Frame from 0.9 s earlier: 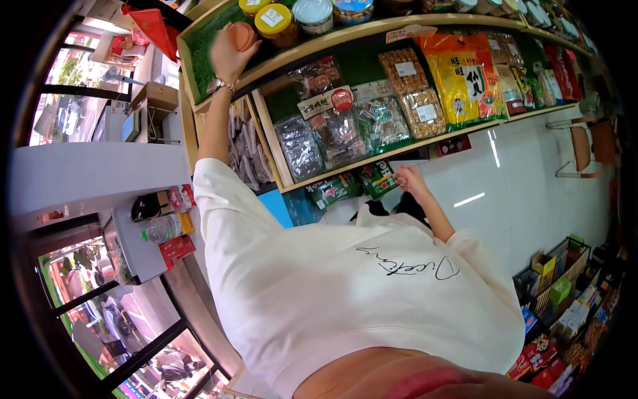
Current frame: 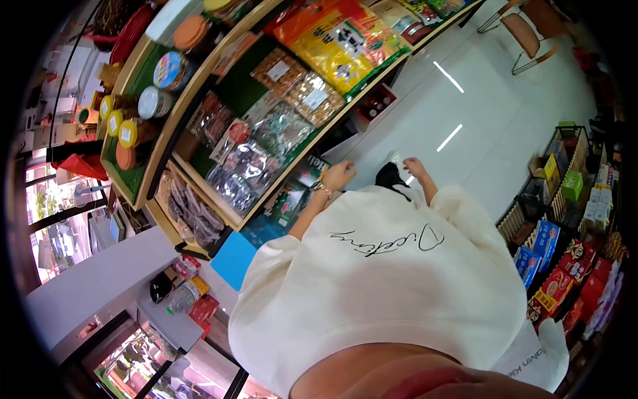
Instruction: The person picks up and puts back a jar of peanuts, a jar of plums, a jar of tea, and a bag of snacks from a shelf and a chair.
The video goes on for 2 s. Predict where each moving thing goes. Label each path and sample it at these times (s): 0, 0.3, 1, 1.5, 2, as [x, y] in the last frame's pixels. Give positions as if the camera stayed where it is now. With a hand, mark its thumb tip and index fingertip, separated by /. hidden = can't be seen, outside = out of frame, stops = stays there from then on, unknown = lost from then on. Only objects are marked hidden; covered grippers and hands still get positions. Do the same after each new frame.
large yellow and orange rice cracker bag: [339, 40] [339, 40] [339, 40] [339, 42] [382, 32]
left hand: [355, 173]/[351, 165] [387, 149]/[385, 143] [359, 86]/[346, 82] [323, 59]/[314, 65] [358, 34]/[353, 35]
right hand: [403, 160]/[402, 160] [437, 153]/[435, 155] [414, 74]/[413, 75] [375, 24]/[382, 20] [421, 25]/[419, 25]

